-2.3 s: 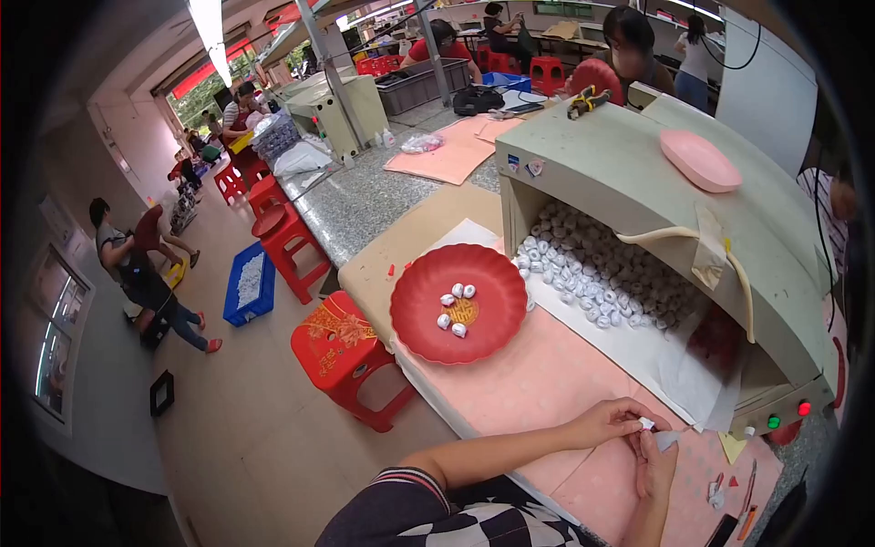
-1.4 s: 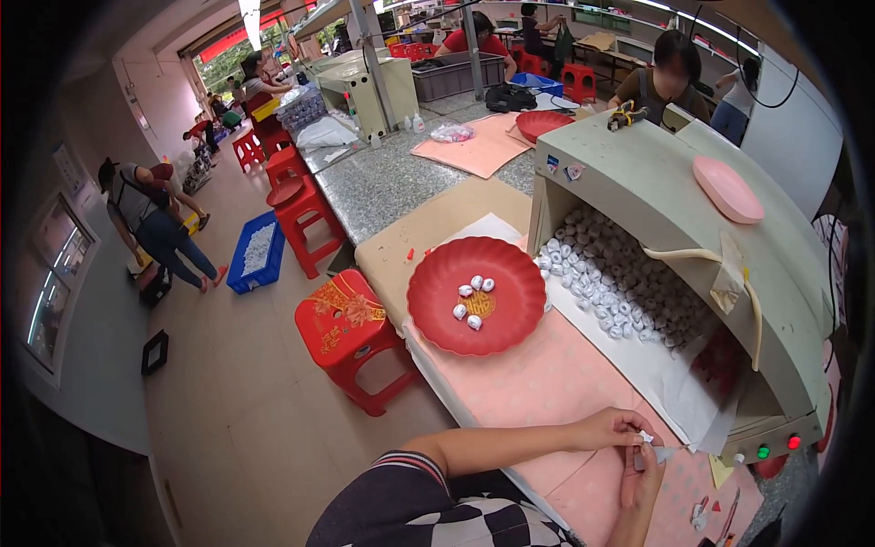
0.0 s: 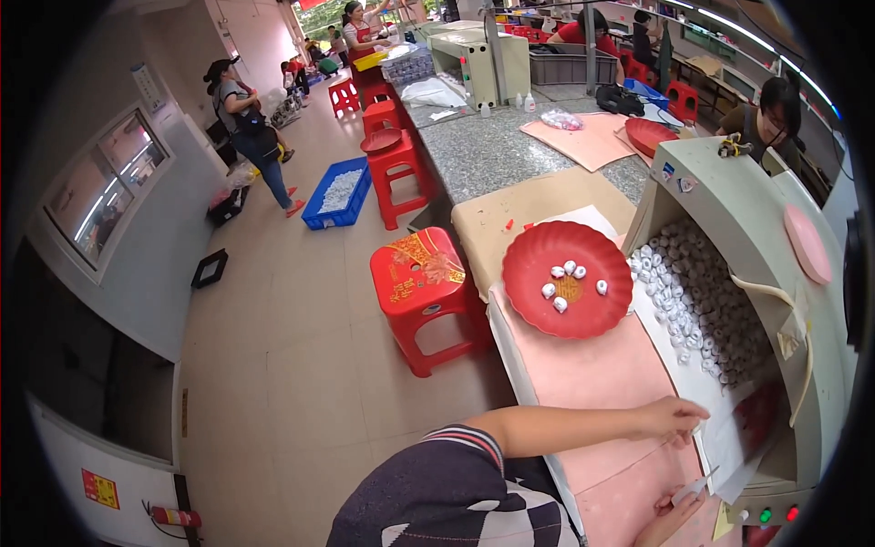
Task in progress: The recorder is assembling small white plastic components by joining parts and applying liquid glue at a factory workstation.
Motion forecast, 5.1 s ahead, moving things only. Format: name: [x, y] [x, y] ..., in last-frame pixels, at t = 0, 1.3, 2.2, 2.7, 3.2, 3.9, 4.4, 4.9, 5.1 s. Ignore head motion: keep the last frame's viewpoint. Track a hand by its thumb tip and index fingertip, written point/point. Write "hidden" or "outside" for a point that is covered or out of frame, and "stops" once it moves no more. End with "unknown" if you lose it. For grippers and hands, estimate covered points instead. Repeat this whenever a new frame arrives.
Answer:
translucent glue bottle: [690, 490] [671, 489] [671, 491] [672, 491] [677, 492] [742, 426] [693, 484] [677, 482] [676, 482]
small white plastic component: [699, 423] [664, 443] [664, 443] [665, 444] [667, 442] [672, 441] [678, 445] [671, 447] [670, 453]
left hand: [695, 429]/[703, 420] [654, 450]/[669, 436] [654, 449]/[669, 437] [654, 450]/[668, 437] [657, 449]/[669, 437] [664, 450]/[679, 435] [670, 454]/[686, 435] [659, 453]/[675, 440] [658, 457]/[674, 444]
right hand: [687, 490]/[692, 483] [665, 485]/[676, 484] [667, 486]/[676, 488] [668, 485]/[676, 487] [673, 485]/[680, 487] [730, 426]/[735, 424] [691, 468]/[694, 465] [672, 467]/[672, 463] [668, 468]/[669, 466]

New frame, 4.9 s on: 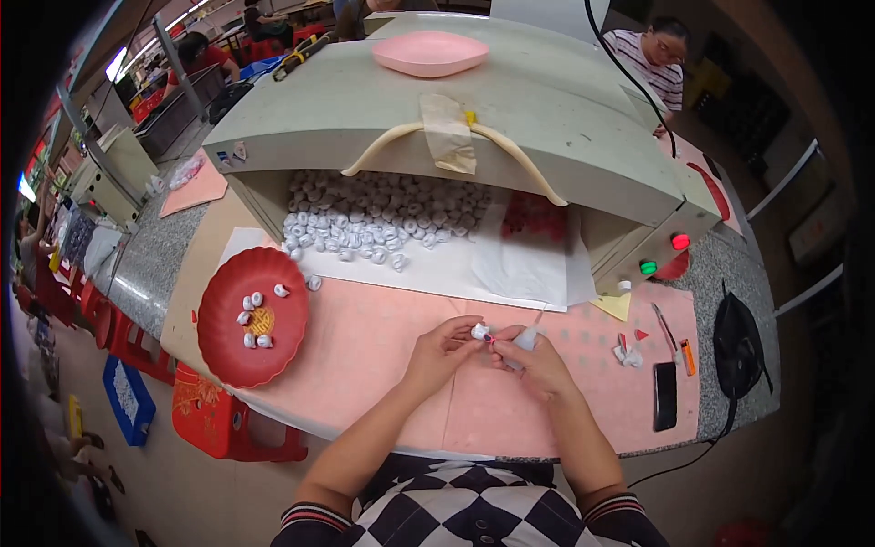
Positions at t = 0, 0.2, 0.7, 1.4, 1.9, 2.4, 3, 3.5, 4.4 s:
translucent glue bottle: [522, 345] [522, 346] [522, 345] [524, 349] [531, 341] [531, 340] [533, 350] [548, 347] [513, 346]
small white plastic component: [480, 331] [484, 335] [483, 341] [490, 345] [499, 332] [502, 331] [462, 330] [283, 346] [283, 346]
left hand: [477, 345]/[479, 320] [480, 348]/[483, 323] [479, 350]/[485, 330] [482, 352]/[488, 337] [491, 341]/[499, 327] [490, 338]/[501, 329] [445, 335]/[450, 319] [400, 263]/[397, 251] [466, 344]/[468, 317]
right hand: [501, 343]/[498, 338] [500, 346]/[498, 343] [494, 349]/[495, 344] [490, 356]/[493, 340] [502, 344]/[498, 329] [504, 341]/[506, 326] [516, 338]/[504, 325] [520, 342]/[519, 326] [506, 357]/[510, 343]

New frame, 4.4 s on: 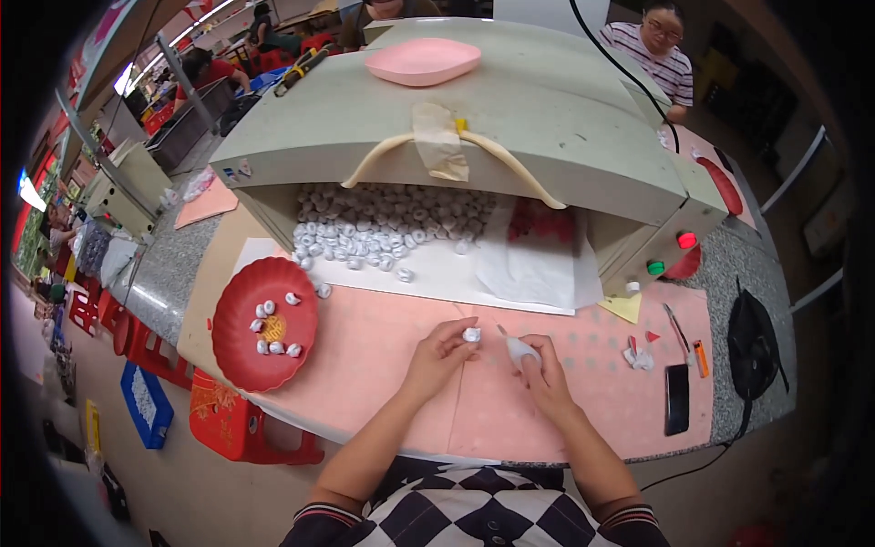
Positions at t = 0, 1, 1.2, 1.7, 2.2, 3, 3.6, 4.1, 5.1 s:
translucent glue bottle: [521, 351] [532, 360] [531, 363] [535, 361] [535, 359] [563, 248] [549, 291] [527, 345] [527, 341]
tiny red plastic insert: hidden hidden hidden hidden hidden hidden [513, 294] [492, 344] [506, 351]
right hand: [514, 362]/[518, 349] [523, 364]/[532, 351] [520, 366]/[531, 354] [522, 363]/[535, 353] [523, 362]/[536, 352] [549, 258]/[554, 248] [522, 297]/[525, 294] [508, 344]/[507, 344] [505, 346]/[504, 338]

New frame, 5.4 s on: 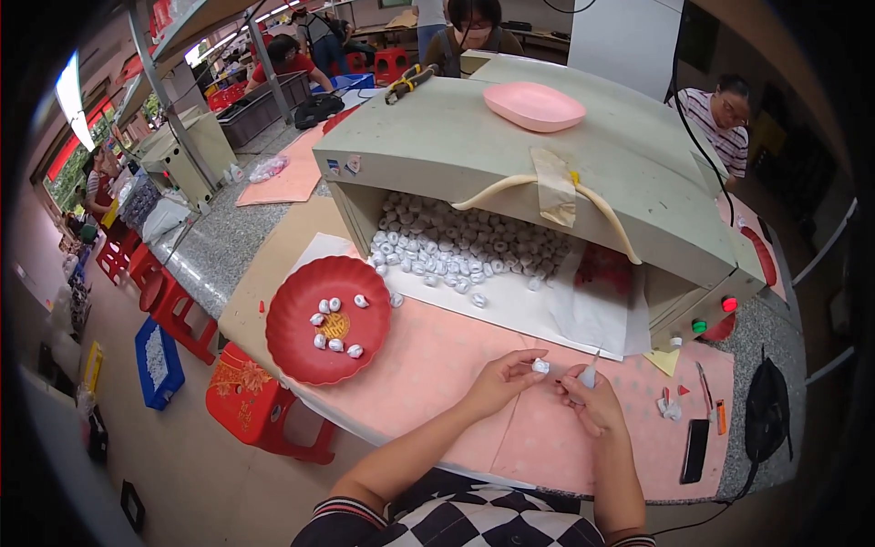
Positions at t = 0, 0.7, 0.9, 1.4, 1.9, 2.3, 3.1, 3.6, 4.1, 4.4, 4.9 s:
translucent glue bottle: [587, 377] [573, 382] [574, 379] [569, 385] [570, 383] [572, 384] [567, 380] [613, 380] [588, 381] [597, 377] [585, 381]
small white plastic component: [540, 366] [540, 375] [539, 374] [545, 378] [545, 376] [548, 376] [541, 372] [364, 315] [340, 314] stops
small white plastic component: [535, 283] [535, 283] [535, 283] [535, 283] [535, 283] [535, 283] [535, 283] [535, 283] [536, 284] [528, 320] [529, 361]
tiny red plastic insert: [558, 383] [542, 379] [541, 377] hidden hidden hidden hidden hidden hidden hidden hidden
left hand: [537, 377]/[543, 353] [535, 386]/[550, 360] [535, 384]/[549, 359] [537, 382]/[546, 367] [536, 378]/[543, 366] [537, 377]/[544, 367] [529, 370]/[539, 362] [374, 324]/[367, 312] [533, 291]/[537, 279] [531, 331]/[536, 316] [526, 374]/[533, 353]
right hand: [566, 379]/[567, 375] [554, 383]/[550, 382] [550, 381]/[549, 381] [544, 389]/[549, 373] [545, 385]/[546, 371] [547, 384]/[549, 371] [546, 381]/[547, 368] [587, 376]/[585, 365] [571, 385]/[578, 374] [591, 379]/[592, 374] [580, 380]/[585, 375]

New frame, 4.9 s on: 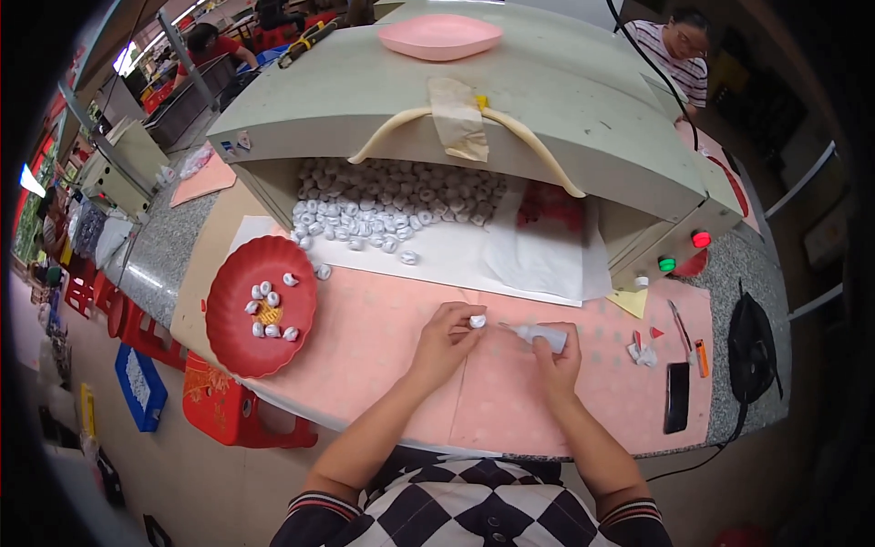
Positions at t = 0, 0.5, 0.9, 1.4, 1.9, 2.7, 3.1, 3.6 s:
translucent glue bottle: [544, 336] [537, 344] [533, 344] [536, 344] [537, 343] [570, 270] [573, 252] [576, 230]
right hand: [537, 336]/[544, 330] [526, 347]/[536, 337] [522, 346]/[532, 337] [525, 344]/[535, 338] [527, 343]/[536, 336] [548, 275]/[553, 270] [556, 202]/[558, 184] [555, 239]/[565, 213]

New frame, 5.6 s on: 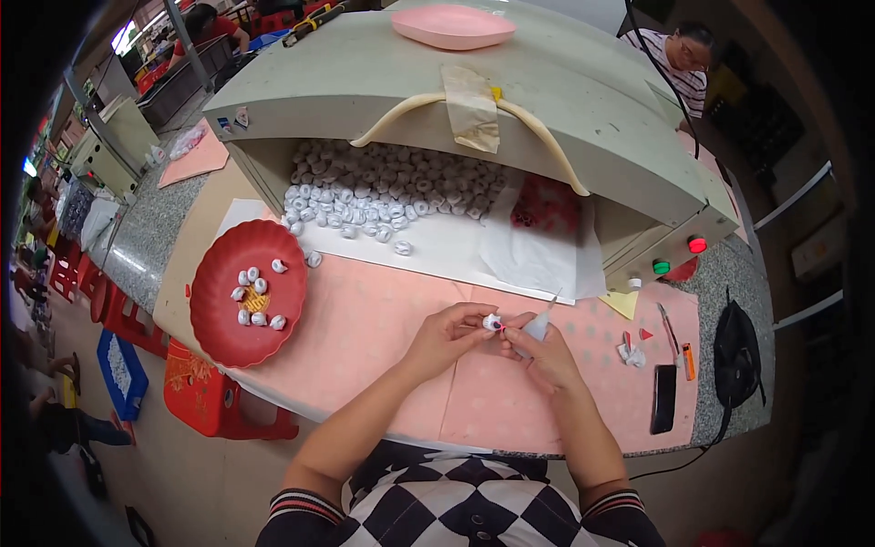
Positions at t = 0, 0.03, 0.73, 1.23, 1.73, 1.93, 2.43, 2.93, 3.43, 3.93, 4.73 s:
translucent glue bottle: [536, 328] [536, 329] [522, 327] [527, 333] [536, 327] [530, 324] [529, 328] [523, 328] [520, 320] [535, 319] [513, 330]
small white plastic component: [492, 321] [492, 322] [491, 321] [497, 327] [505, 320] [498, 319] [499, 319] [261, 289] [229, 296] stops
small white plastic component: [403, 248] [403, 248] [403, 248] [403, 248] [403, 248] [403, 248] [403, 248] [403, 248] [430, 274] [460, 308] [454, 308]
left hand: [486, 334]/[493, 310] [486, 334]/[493, 311] [479, 330]/[488, 312] [486, 333]/[493, 317] [495, 326]/[503, 315] [491, 322]/[497, 312] [493, 321]/[501, 314] [283, 287]/[274, 273] [432, 278]/[433, 263] [460, 320]/[463, 294] [457, 319]/[454, 297]
right hand: [511, 330]/[509, 328] [511, 331]/[508, 328] [497, 329]/[498, 320] [497, 335]/[497, 319] [507, 326]/[502, 310] [504, 323]/[498, 305] [505, 323]/[497, 307] [500, 325]/[495, 311] [506, 331]/[509, 321] [528, 320]/[529, 313] [501, 335]/[510, 322]

